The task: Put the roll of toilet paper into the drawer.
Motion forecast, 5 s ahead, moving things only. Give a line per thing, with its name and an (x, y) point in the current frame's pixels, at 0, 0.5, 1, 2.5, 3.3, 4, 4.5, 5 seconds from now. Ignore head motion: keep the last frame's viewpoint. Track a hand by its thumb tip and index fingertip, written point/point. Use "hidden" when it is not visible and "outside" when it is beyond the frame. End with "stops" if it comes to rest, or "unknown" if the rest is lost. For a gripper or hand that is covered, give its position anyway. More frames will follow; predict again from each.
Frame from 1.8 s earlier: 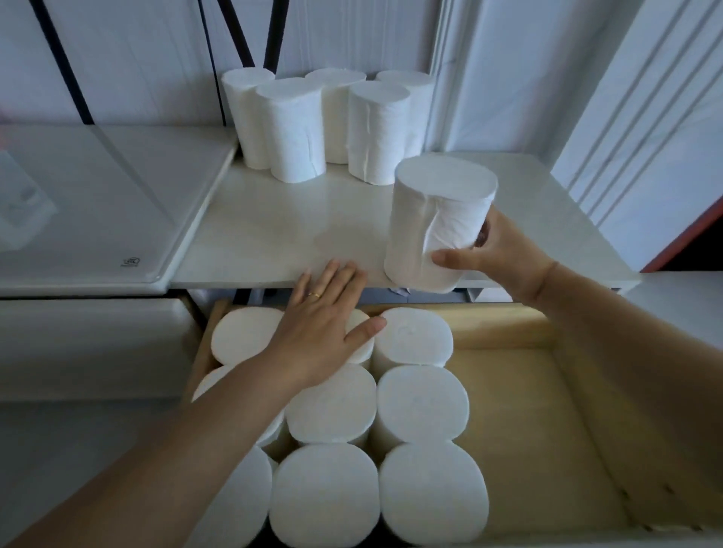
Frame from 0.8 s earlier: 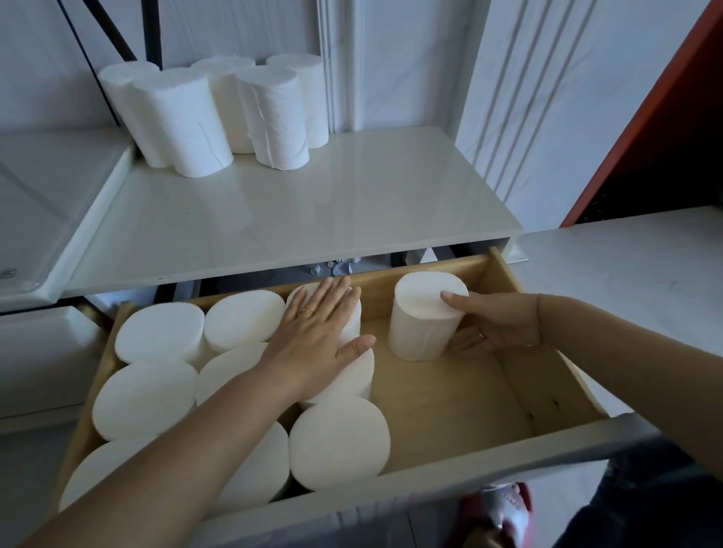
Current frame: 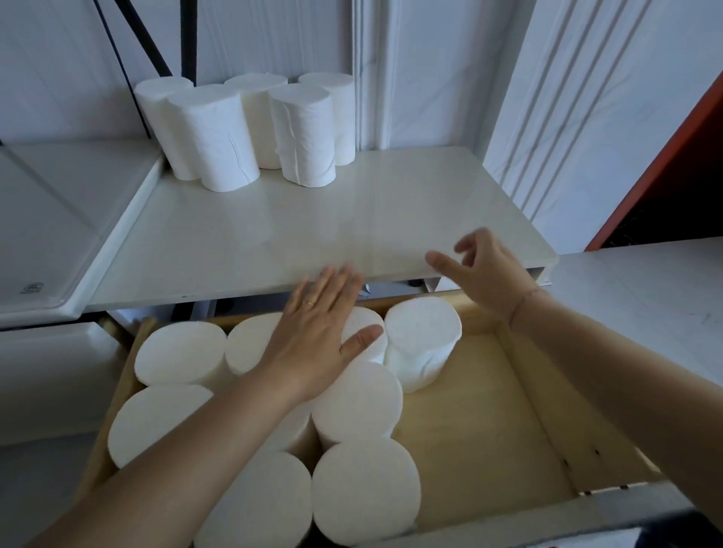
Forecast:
white toilet paper roll: (303, 134) (303, 134) (310, 146) (448, 401) (442, 392) stops
white toilet paper roll: (334, 116) (334, 116) (334, 116) (334, 116) (334, 116) (334, 116) (312, 120) (384, 192)
left hand: (374, 322)/(357, 262) (316, 248)/(302, 211) (316, 250)/(304, 217) (439, 390)/(428, 327) (376, 324)/(357, 267) (325, 227)/(315, 196) (325, 228)/(314, 195) (358, 210)/(334, 185)
right hand: (426, 252)/(454, 248) (301, 157)/(345, 129) (294, 153)/(328, 137) (459, 384)/(454, 388) (447, 276)/(463, 274) (326, 136)/(362, 116) (307, 138)/(335, 121) (388, 231)/(393, 183)

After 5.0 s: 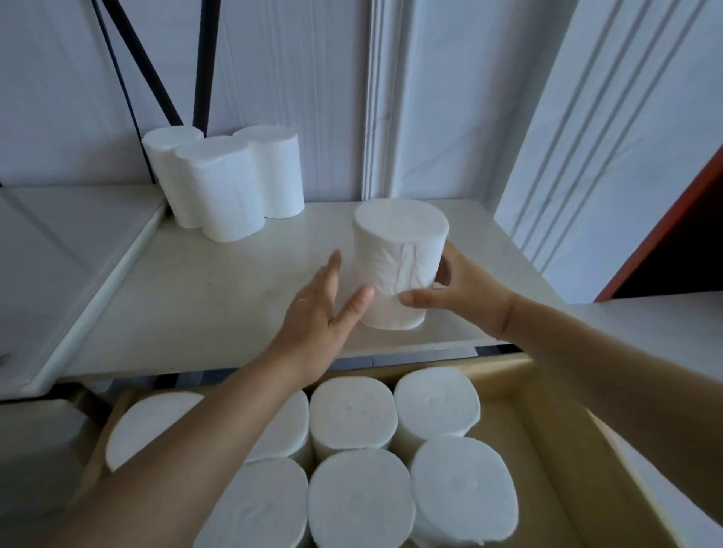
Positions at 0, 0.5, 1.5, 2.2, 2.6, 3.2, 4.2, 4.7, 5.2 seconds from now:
white toilet paper roll: (398, 263) (622, 442) outside outside outside stops
white toilet paper roll: (221, 189) (221, 189) (221, 189) (221, 189) (221, 189) (221, 189) (215, 250) (460, 326) (542, 386)
left hand: (368, 282)/(342, 247) (590, 378)/(533, 354) (447, 469)/(439, 398) (440, 464)/(432, 395) (305, 397)/(293, 325) (195, 326)/(192, 289) (169, 316)/(155, 289) (441, 253)/(435, 244) (540, 335)/(513, 314)
right hand: (398, 299)/(404, 244) (629, 365)/(567, 364) (574, 523)/(550, 507) outside (419, 410)/(454, 421) (217, 206)/(257, 174) (190, 258)/(220, 207) (483, 265)/(433, 267) (557, 333)/(539, 318)

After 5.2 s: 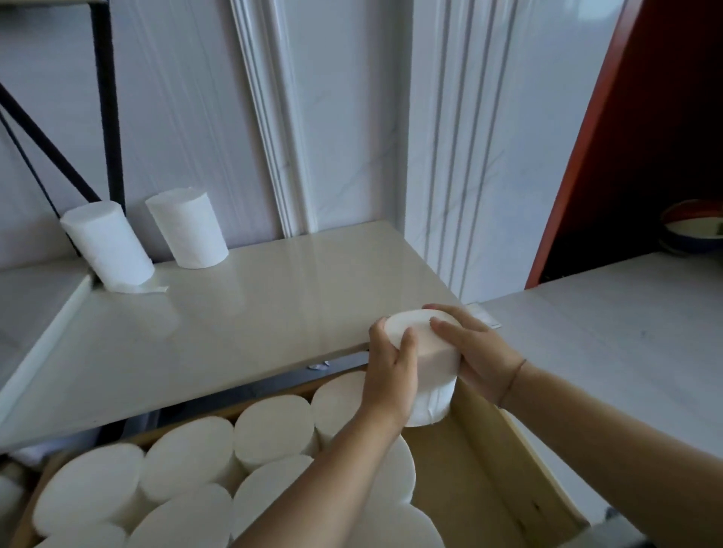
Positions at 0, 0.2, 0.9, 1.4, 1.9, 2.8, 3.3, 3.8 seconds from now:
white toilet paper roll: (424, 366) (423, 371) (414, 398) stops
white toilet paper roll: (189, 228) (189, 228) (189, 228) (189, 228) (189, 228) (224, 272) (407, 357) (464, 445)
left hand: (411, 324)/(397, 311) (412, 341)/(393, 322) (377, 400)/(365, 355) (213, 389)/(198, 342) (187, 334)/(183, 303) (177, 326)/(184, 306) (382, 314)/(398, 297) (454, 407)/(430, 376)
right hand: (431, 320)/(421, 311) (427, 333)/(420, 317) (418, 370)/(421, 348) (277, 323)/(292, 293) (181, 250)/(219, 215) (216, 294)/(227, 252) (411, 389)/(392, 326) (460, 403)/(440, 382)

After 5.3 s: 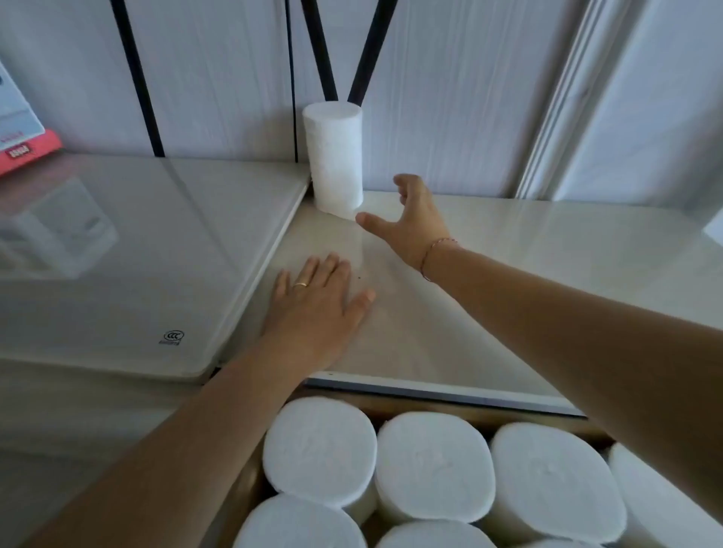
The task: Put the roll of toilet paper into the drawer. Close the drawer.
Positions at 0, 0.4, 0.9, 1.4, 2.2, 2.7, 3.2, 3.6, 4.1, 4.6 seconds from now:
white toilet paper roll: (334, 157) (349, 148) (351, 168) (609, 360) hidden hidden outside hidden hidden hidden
wooden drawer with white front: (486, 497) (486, 497) (486, 497) (486, 497) (486, 497) (486, 497) (486, 497) (486, 497) outside (516, 453)
left hand: (366, 283)/(349, 250) (391, 294)/(369, 249) (369, 287)/(350, 251) (568, 247)/(565, 260) outside unknown
right hand: (358, 214)/(395, 177) (318, 165)/(375, 127) (331, 186)/(373, 155) (582, 429)/(571, 309) outside outside outside outside unknown

